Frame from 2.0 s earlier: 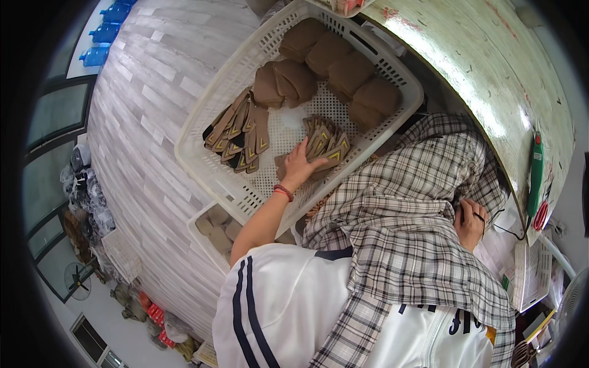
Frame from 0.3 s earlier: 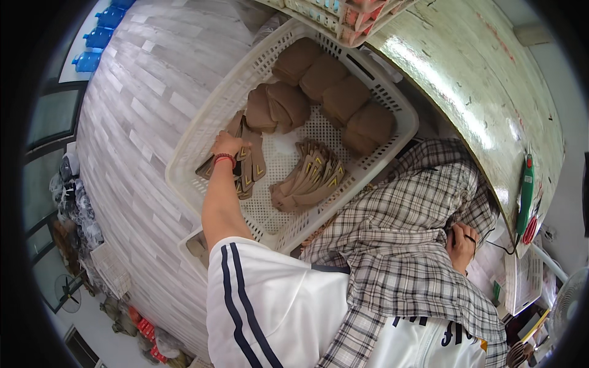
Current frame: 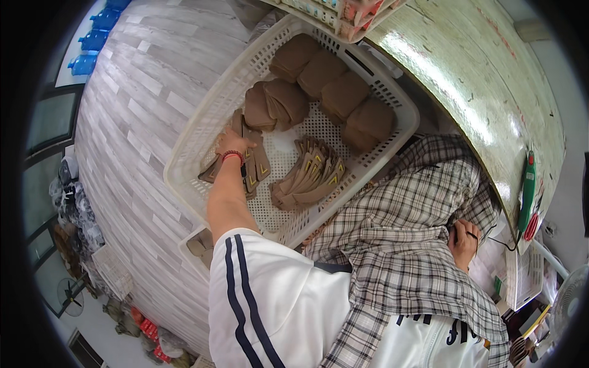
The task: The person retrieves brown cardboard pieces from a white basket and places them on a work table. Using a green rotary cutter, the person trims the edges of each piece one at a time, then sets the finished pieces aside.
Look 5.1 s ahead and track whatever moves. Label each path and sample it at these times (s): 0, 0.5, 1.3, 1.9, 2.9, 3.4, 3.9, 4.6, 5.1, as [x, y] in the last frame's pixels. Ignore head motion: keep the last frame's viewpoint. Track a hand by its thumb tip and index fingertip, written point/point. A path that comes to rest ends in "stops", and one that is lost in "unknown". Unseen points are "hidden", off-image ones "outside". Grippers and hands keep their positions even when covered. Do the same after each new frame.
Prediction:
bunch of brown chevron pieces: [225, 153] [228, 153] [201, 158] [283, 116] [516, 125] stops
left hand: [254, 145]/[229, 132] [247, 149]/[231, 136] [200, 140]/[191, 126] [270, 90]/[289, 44] [494, 99]/[514, 108] [255, 158]/[216, 149] [261, 163]/[236, 158] [257, 167]/[239, 159] [254, 166]/[238, 160]

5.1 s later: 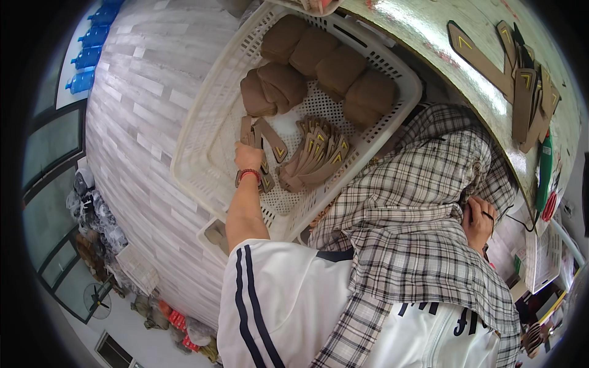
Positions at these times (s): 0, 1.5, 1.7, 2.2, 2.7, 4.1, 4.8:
bunch of brown chevron pieces: [254, 152] [525, 90] [517, 77] [517, 77] [517, 77] [517, 77] hidden
small bunch of brown chevron pieces: [272, 141] [272, 141] [272, 141] [266, 139] [268, 142] [355, 98] [525, 117]
green electric cutter: [545, 173] [545, 173] [545, 173] [545, 173] [545, 173] [538, 171] [525, 205]
left hand: [260, 151]/[244, 147] [519, 79]/[546, 114] [319, 43]/[318, 40] [284, 139]/[251, 147] [272, 148]/[262, 142] [361, 95]/[358, 87] [507, 93]/[513, 81]
right hand: [471, 206]/[472, 198] [463, 206]/[466, 200] [462, 206]/[465, 198] [467, 203]/[468, 196] [464, 206]/[465, 197] [531, 153]/[548, 149] [524, 200]/[530, 192]

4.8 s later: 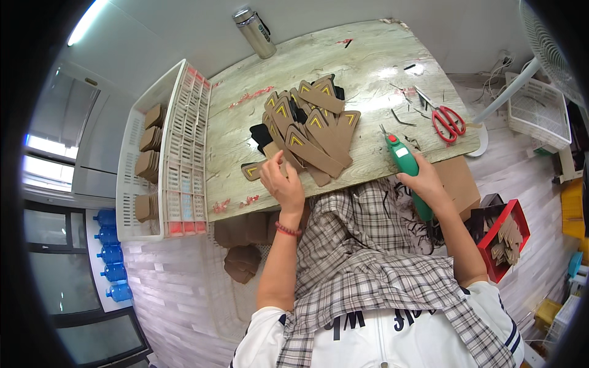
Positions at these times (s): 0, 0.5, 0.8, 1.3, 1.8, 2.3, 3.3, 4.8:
green electric cutter: [409, 171] [403, 173] [403, 176] [401, 175] [396, 193] [402, 193] [407, 185] [390, 197]
brown piece with yellow chevron: [313, 155] [323, 155] [333, 157] [338, 150] [356, 160] [370, 164] [386, 178] [320, 177]
left hand: [289, 164]/[283, 154] [311, 144]/[300, 147] [324, 144]/[308, 141] [333, 145]/[322, 142] [340, 143]/[341, 140] [356, 147]/[355, 146] [375, 163]/[377, 162] [329, 164]/[331, 162]
right hand: [399, 173]/[407, 154] [398, 179]/[408, 162] [396, 177]/[407, 162] [396, 178]/[405, 169] [395, 193]/[395, 192] [401, 195]/[400, 193] [407, 185]/[404, 187] [392, 201]/[391, 200]

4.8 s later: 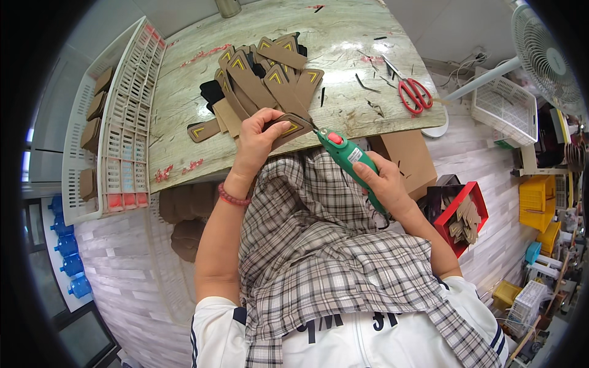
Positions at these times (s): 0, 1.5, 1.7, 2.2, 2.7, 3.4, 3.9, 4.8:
green electric cutter: [352, 161] [340, 170] [337, 170] [337, 171] [336, 170] [346, 163] [338, 157] [336, 149]
brown piece with yellow chevron: [274, 135] [256, 143] [256, 134] [259, 131] [270, 136] [180, 146] stops
brown piece with yellow chevron: [251, 82] [251, 82] [251, 82] [251, 82] [251, 82] [251, 82] [254, 89] [294, 121]
left hand: [285, 123]/[287, 121] [277, 143]/[278, 139] [281, 141]/[286, 137] [284, 142]/[289, 139] [297, 150]/[301, 149] [212, 120]/[213, 120] [236, 96]/[221, 97] [278, 111]/[278, 108]
right hand: [355, 166]/[352, 165] [343, 177]/[344, 173] [339, 181]/[342, 175] [340, 181]/[343, 176] [339, 180]/[341, 174] [345, 167]/[346, 165] [340, 164]/[341, 162] [338, 156]/[338, 153]

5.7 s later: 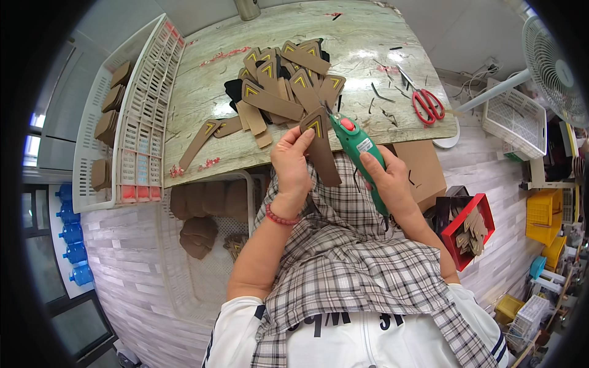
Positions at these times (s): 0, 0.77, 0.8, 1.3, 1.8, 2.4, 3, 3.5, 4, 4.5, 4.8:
green electric cutter: [360, 150] [354, 157] [353, 157] [350, 160] [343, 165] [344, 166] [343, 166] [341, 161] [339, 166] [336, 163] [343, 164]
brown piece with yellow chevron: [320, 147] [285, 149] [283, 150] [253, 120] [270, 120] [272, 120] [275, 121] [283, 126] [275, 126] [282, 132] [192, 135]
left hand: [310, 131]/[313, 125] [292, 129]/[297, 125] [292, 129]/[297, 125] [261, 136]/[264, 134] [291, 132]/[287, 125] [292, 132]/[293, 127] [295, 135]/[298, 130] [302, 144]/[306, 138] [293, 139]/[298, 135] [299, 145]/[304, 140] [217, 127]/[219, 131]
right hand: [361, 156]/[360, 156] [357, 163]/[354, 161] [356, 163]/[353, 162] [351, 167]/[351, 162] [344, 174]/[346, 170] stops

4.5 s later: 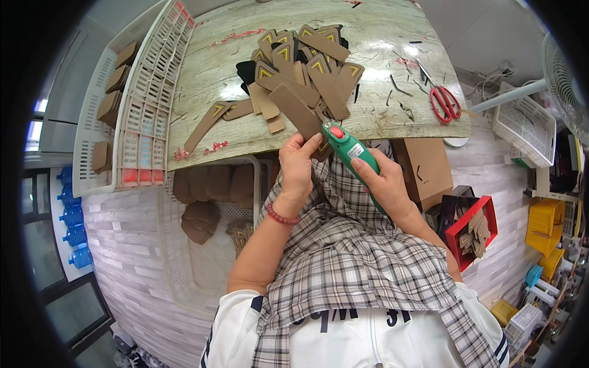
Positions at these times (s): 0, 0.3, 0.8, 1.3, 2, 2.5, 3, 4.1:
green electric cutter: [352, 154] [359, 155] [361, 152] [359, 144] [373, 142] [375, 146] [371, 150] [361, 158]
brown piece with yellow chevron: [300, 117] [200, 115] [179, 115] stops
brown piece with yellow chevron: [288, 85] [288, 85] [287, 85] [315, 107] [345, 131] [320, 134] [308, 134] [285, 129]
left hand: [315, 132]/[320, 128] [227, 108]/[229, 112] [275, 79]/[266, 82] [300, 97]/[303, 96] [333, 119]/[336, 119] [315, 115]/[319, 109] [312, 112]/[314, 108] [297, 122]/[301, 117]
right hand: [355, 163]/[357, 157] [358, 163]/[360, 159] [360, 158]/[362, 156] [359, 153]/[361, 147] [373, 149]/[372, 146] [377, 153]/[373, 151] [374, 156]/[370, 154] [364, 168]/[361, 162]

